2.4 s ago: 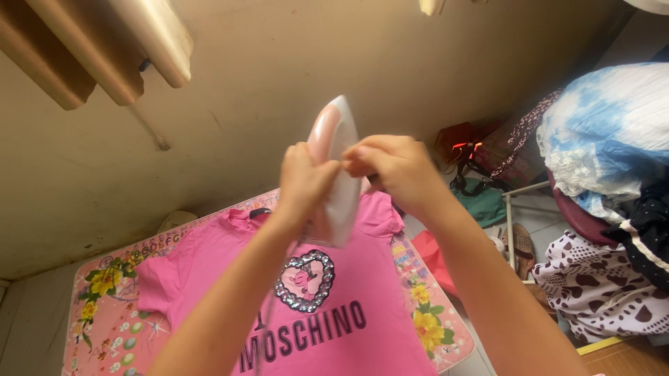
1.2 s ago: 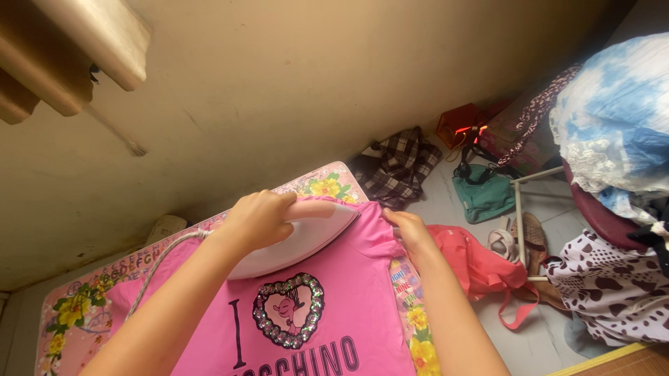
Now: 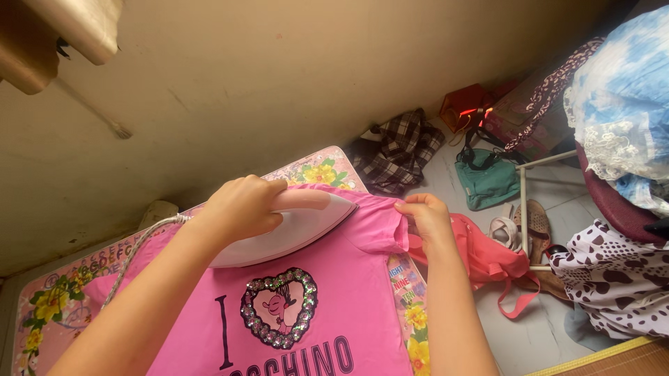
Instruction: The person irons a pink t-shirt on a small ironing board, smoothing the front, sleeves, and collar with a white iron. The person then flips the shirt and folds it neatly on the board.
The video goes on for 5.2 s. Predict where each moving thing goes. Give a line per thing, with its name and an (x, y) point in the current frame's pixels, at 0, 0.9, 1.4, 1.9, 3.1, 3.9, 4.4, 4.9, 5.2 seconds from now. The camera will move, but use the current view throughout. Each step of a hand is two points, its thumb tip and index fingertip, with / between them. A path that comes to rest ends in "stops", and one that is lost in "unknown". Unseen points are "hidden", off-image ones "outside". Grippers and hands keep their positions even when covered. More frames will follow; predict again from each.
white and pink iron: (280, 227) (303, 225) (285, 230) (328, 217) (284, 229) (280, 229) (334, 224) (335, 218) (303, 220)
left hand: (269, 216)/(274, 203) (296, 212)/(298, 200) (273, 217)/(275, 204) (322, 206)/(323, 194) (272, 214)/(275, 203) (269, 213)/(269, 204) (329, 212)/(328, 201) (329, 208)/(330, 194) (295, 206)/(301, 195)
right hand: (399, 205)/(406, 200) (404, 210)/(409, 204) (408, 209)/(414, 203) (411, 206)/(418, 203) (417, 202)/(416, 191) (419, 197)/(416, 193) stops

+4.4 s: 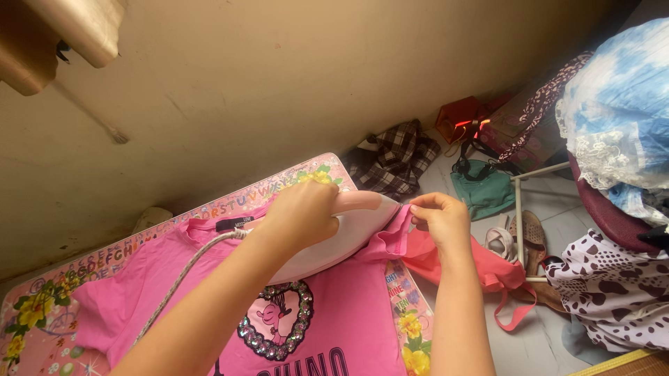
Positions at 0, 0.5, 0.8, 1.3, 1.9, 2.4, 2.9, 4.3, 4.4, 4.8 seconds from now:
white and pink iron: (329, 232) (330, 226) (298, 228) (306, 226) (327, 224) (303, 232) (290, 231) (150, 297) (122, 323) outside
pink Moschino t-shirt: (268, 324) (266, 325) (263, 324) (262, 323) (264, 323) (265, 325) (264, 324) (265, 323) (265, 324) (284, 336)
left hand: (324, 220)/(323, 209) (324, 216)/(326, 203) (290, 214)/(296, 203) (298, 213)/(299, 201) (321, 211)/(319, 200) (296, 219)/(296, 207) (281, 218)/(281, 207) (135, 277)/(129, 266) (114, 306)/(106, 299) outside
right hand: (413, 206)/(412, 203) (412, 207)/(411, 204) (413, 207)/(412, 202) (414, 206)/(412, 200) (416, 204)/(413, 200) (416, 203)/(414, 198) (418, 204)/(415, 199) (389, 261)/(395, 264) (389, 258)/(394, 262) (380, 257)/(389, 241)

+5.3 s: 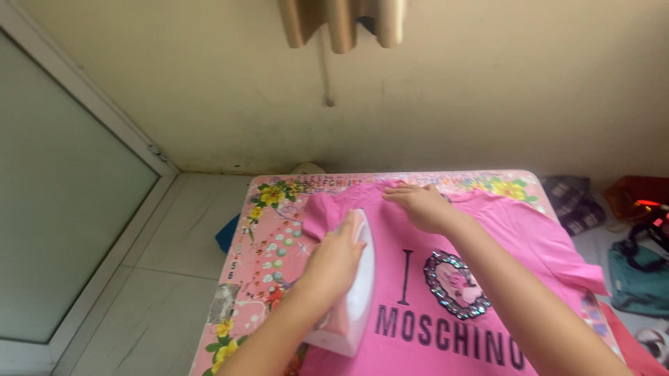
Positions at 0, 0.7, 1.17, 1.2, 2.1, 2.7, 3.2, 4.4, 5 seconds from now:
white and pink iron: (345, 282) (349, 240) (331, 243) (335, 242) (259, 210) (253, 214) (252, 256) stops
pink Moschino t-shirt: (444, 303) (441, 288) (441, 288) (441, 288) (441, 288) (441, 288) (424, 285) (461, 308) (509, 157)
left hand: (363, 243)/(351, 215) (355, 202)/(335, 177) (341, 200)/(323, 178) (347, 200)/(330, 179) (253, 190)/(228, 181) (265, 251)/(232, 234) (263, 298)/(203, 305) (393, 197)/(387, 190) outside
right hand: (405, 205)/(387, 196) (410, 211)/(396, 198) (412, 209)/(399, 197) (412, 208)/(399, 196) (413, 211)/(402, 199) (417, 205)/(409, 198) (528, 225)/(550, 209) (552, 235)/(547, 220) outside

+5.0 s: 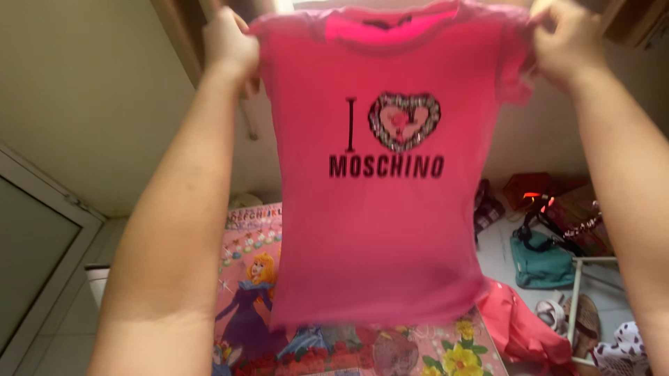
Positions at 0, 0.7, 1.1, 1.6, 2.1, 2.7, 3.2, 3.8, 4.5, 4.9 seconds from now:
pink Moschino t-shirt: (382, 172) (374, 279) (376, 289) (382, 290) (381, 295) (378, 291) (373, 300) (382, 313) (378, 301) (382, 299)
left hand: (242, 36)/(245, 31) outside/(240, 373) outside (232, 351)/(221, 360) (367, 373)/(374, 347) outside outside (264, 292)/(259, 292) (310, 243)/(295, 221) (319, 245)/(300, 220)
right hand: (533, 22)/(531, 24) (557, 338)/(556, 318) (522, 365)/(502, 348) (567, 338)/(570, 326) outside/(479, 357) outside/(487, 350) outside (511, 273)/(491, 266) (436, 237)/(436, 215) (434, 219)/(442, 212)

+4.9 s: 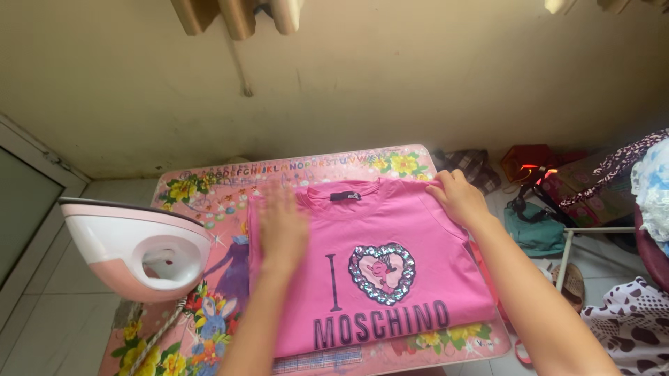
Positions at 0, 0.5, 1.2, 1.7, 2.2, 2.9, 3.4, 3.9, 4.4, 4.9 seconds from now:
pink Moschino t-shirt: (371, 266) (364, 260) (306, 264) (304, 253) (290, 255) (297, 261) (344, 307) (346, 304) (331, 300) (335, 304)
left hand: (310, 210)/(290, 183) (494, 313)/(492, 286) (250, 310)/(241, 303) (276, 260)/(246, 254) (241, 278)/(226, 278) (286, 291)/(255, 255) (324, 280)/(310, 238) (331, 250)/(325, 227) (319, 317)/(285, 275) (263, 320)/(226, 308)
right hand: (428, 189)/(437, 182) (440, 194)/(444, 183) (292, 177)/(296, 184) (306, 162)/(305, 160) (286, 156)/(289, 150) (338, 193)/(353, 197) (405, 263)/(402, 237) (356, 224)/(362, 220) (348, 280)/(349, 238) (391, 262)/(416, 258)

